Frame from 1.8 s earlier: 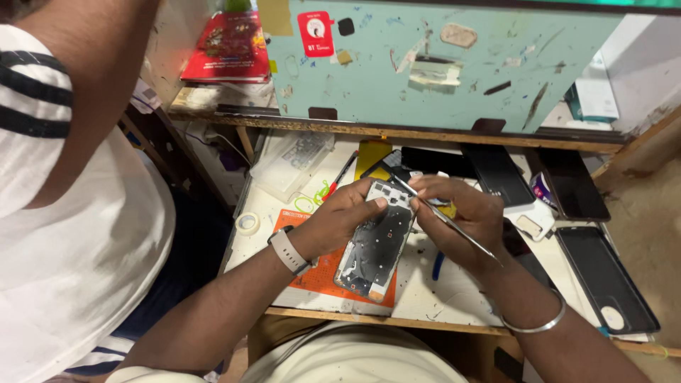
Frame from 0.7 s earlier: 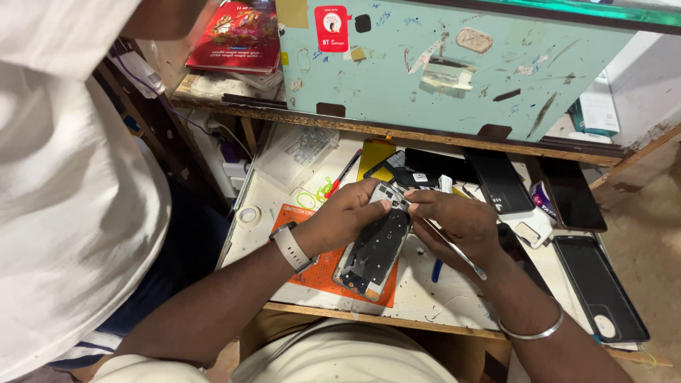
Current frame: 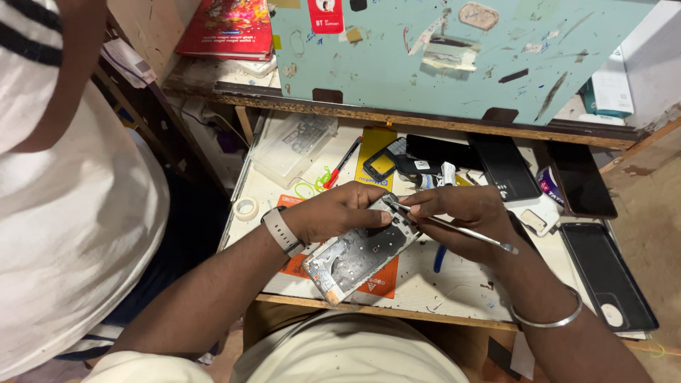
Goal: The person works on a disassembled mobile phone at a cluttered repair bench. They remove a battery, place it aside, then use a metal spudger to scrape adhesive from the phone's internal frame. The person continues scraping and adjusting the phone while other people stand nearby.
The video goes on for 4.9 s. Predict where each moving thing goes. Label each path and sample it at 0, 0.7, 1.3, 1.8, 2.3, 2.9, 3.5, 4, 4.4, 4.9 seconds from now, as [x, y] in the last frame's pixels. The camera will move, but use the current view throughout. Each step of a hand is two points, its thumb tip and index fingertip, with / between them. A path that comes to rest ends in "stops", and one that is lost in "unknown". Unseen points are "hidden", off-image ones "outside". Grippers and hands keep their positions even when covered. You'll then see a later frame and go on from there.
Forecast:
disassembled phone frame: [362, 249] [373, 207] [376, 194] [376, 194] [378, 205] [365, 241] [368, 261] [368, 243] [364, 228] [363, 272]
metal spudger: [460, 229] [463, 214] [461, 226] [463, 227] [455, 240] [410, 240] [407, 250] [442, 215] [435, 222] [398, 270]
left hand: [393, 218]/[402, 222] [364, 210]/[373, 190] [361, 175]/[368, 154] [360, 173]/[366, 160] [370, 187]/[375, 177] [359, 209]/[369, 202] [365, 226]/[372, 224] [363, 223]/[369, 189] [352, 203]/[355, 186] [341, 257]/[338, 224]
right hand: [416, 221]/[417, 213] [422, 188]/[430, 186] [418, 197]/[420, 191] [419, 199]/[424, 193] [412, 210]/[413, 205] [390, 224]/[394, 222] [372, 227]/[370, 219] [395, 197]/[398, 193] [397, 196]/[399, 186] [364, 254]/[363, 243]

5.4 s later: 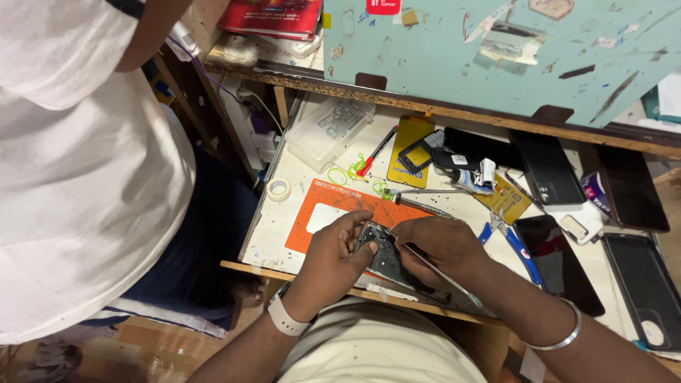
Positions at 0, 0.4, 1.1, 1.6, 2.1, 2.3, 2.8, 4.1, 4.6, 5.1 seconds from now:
disassembled phone frame: [396, 266] [395, 265] [394, 267] [396, 269] [396, 267] [393, 266] [384, 261] [362, 271] stops
metal spudger: [436, 270] [436, 273] [435, 270] [432, 260] [430, 263] [421, 264] [416, 245] [443, 266] stops
left hand: [374, 248]/[374, 217] [374, 249]/[373, 218] [375, 251]/[368, 211] [373, 250]/[364, 205] [371, 248]/[363, 205] [370, 243]/[363, 203] [359, 241]/[351, 201] [369, 229]/[374, 232] stops
right hand: [402, 250]/[397, 238] [401, 253]/[403, 246] [396, 250]/[398, 245] [389, 249]/[393, 244] [387, 243]/[391, 242] stops

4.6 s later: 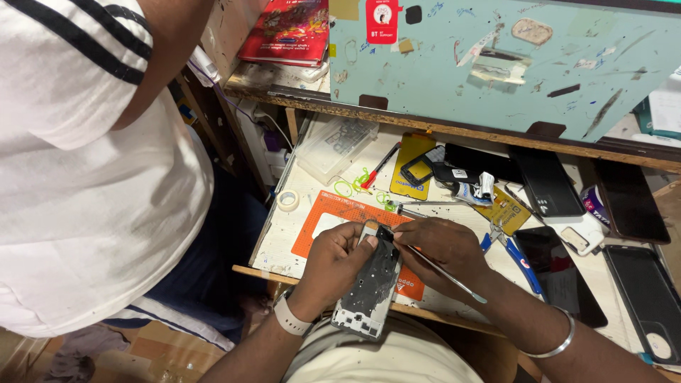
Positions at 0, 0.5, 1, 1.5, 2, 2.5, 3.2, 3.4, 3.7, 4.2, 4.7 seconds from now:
disassembled phone frame: [369, 282] [368, 284] [369, 284] [368, 289] [369, 288] [371, 293] [372, 288] [371, 287] [369, 291] stops
metal spudger: [442, 271] [443, 272] [441, 271] [431, 278] [443, 281] [435, 275] [445, 280] [443, 280] [437, 280] [457, 255] [451, 284]
left hand: [375, 240]/[380, 245] [376, 241]/[380, 247] [375, 243]/[382, 247] [376, 248]/[384, 251] [376, 245]/[383, 251] [379, 251]/[386, 251] [378, 246]/[385, 251] [378, 244]/[385, 252] [380, 248]/[390, 251] [385, 258]/[392, 258] [383, 252]/[391, 251]
right hand: [397, 248]/[398, 237] [395, 250]/[398, 239] [395, 248]/[399, 240] [389, 249]/[392, 243] [397, 251]/[400, 244] [397, 250]/[397, 240] [401, 251]/[403, 244] [399, 251]/[401, 244] [395, 252]/[393, 244] [404, 243]/[403, 232] [406, 261]/[404, 250]

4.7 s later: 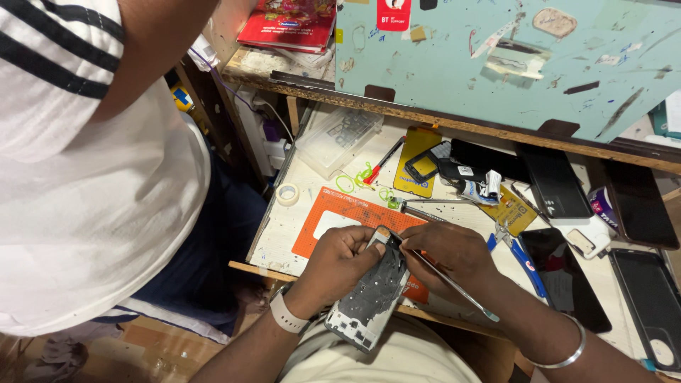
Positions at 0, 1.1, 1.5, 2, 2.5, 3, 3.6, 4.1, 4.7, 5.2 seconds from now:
disassembled phone frame: [370, 290] [364, 299] [364, 299] [361, 299] [366, 294] [383, 268] [385, 261] [383, 264] [377, 269] [379, 270]
metal spudger: [451, 283] [454, 275] [454, 280] [450, 284] [443, 273] [441, 249] [479, 241] [473, 245] [464, 254] [476, 235]
left hand: [384, 248]/[392, 248] [382, 257]/[391, 258] [381, 262]/[394, 255] [380, 262]/[392, 257] [381, 261]/[391, 257] [374, 253]/[384, 226] [369, 255]/[383, 232] [370, 255]/[384, 233] [367, 257]/[379, 239] [365, 260]/[379, 242]
right hand: [407, 258]/[405, 247] [399, 260]/[402, 252] [395, 261]/[400, 254] [396, 264]/[396, 256] [402, 249]/[405, 243] [408, 221]/[407, 217] [431, 227]/[430, 217] [424, 233]/[424, 222] [418, 241]/[420, 239] [424, 239]/[426, 235]

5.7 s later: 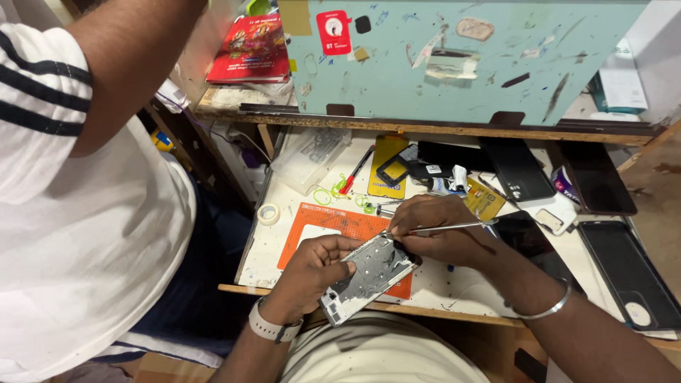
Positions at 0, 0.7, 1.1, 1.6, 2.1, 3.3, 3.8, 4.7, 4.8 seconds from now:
disassembled phone frame: [367, 277] [372, 275] [371, 276] [373, 276] [366, 276] [363, 252] [365, 251] [364, 261] [364, 258]
metal spudger: [438, 228] [450, 228] [452, 225] [457, 221] [433, 230] [411, 235] [421, 228] [410, 243] [414, 246]
left hand: [355, 269]/[366, 250] [358, 268]/[369, 250] [356, 269]/[367, 251] [357, 270]/[369, 250] [356, 266]/[366, 249] [349, 247]/[352, 227] [348, 248]/[351, 229] [348, 252]/[350, 230] [344, 249]/[343, 223]
right hand: [402, 241]/[401, 233] [401, 241]/[396, 234] [404, 239]/[405, 231] [403, 240]/[403, 232] [393, 244]/[390, 236] [380, 235]/[381, 230] [380, 235]/[381, 231] [373, 246]/[371, 239] [372, 245]/[370, 239]

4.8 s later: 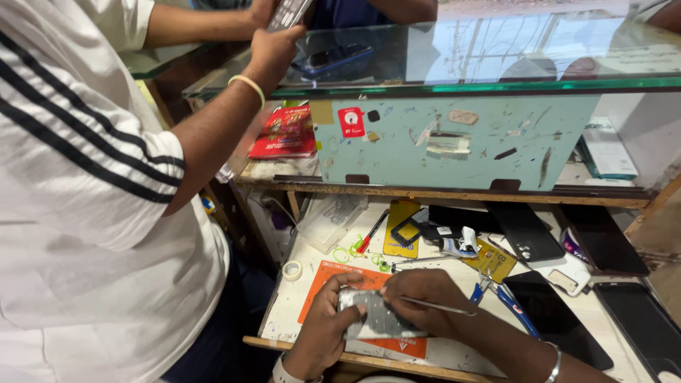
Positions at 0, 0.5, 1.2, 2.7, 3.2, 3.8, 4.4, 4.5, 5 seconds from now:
disassembled phone frame: [383, 316] [386, 312] [390, 324] [374, 334] [368, 333] [373, 339] [375, 348] [376, 348] [372, 356]
metal spudger: [431, 305] [440, 309] [441, 326] [413, 299] [423, 294] [425, 312] [423, 320] [423, 320] [426, 315]
left hand: [363, 307]/[363, 281] [370, 309]/[374, 298] [377, 316]/[378, 306] [351, 312]/[363, 298] [350, 302]/[358, 301] [354, 303]/[364, 297] [355, 310]/[367, 306] stops
right hand: [390, 303]/[388, 297] [393, 304]/[391, 294] [388, 308]/[384, 302] [373, 292]/[372, 290] [379, 291]/[375, 284] [378, 298]/[380, 286] [378, 304]/[382, 296] stops

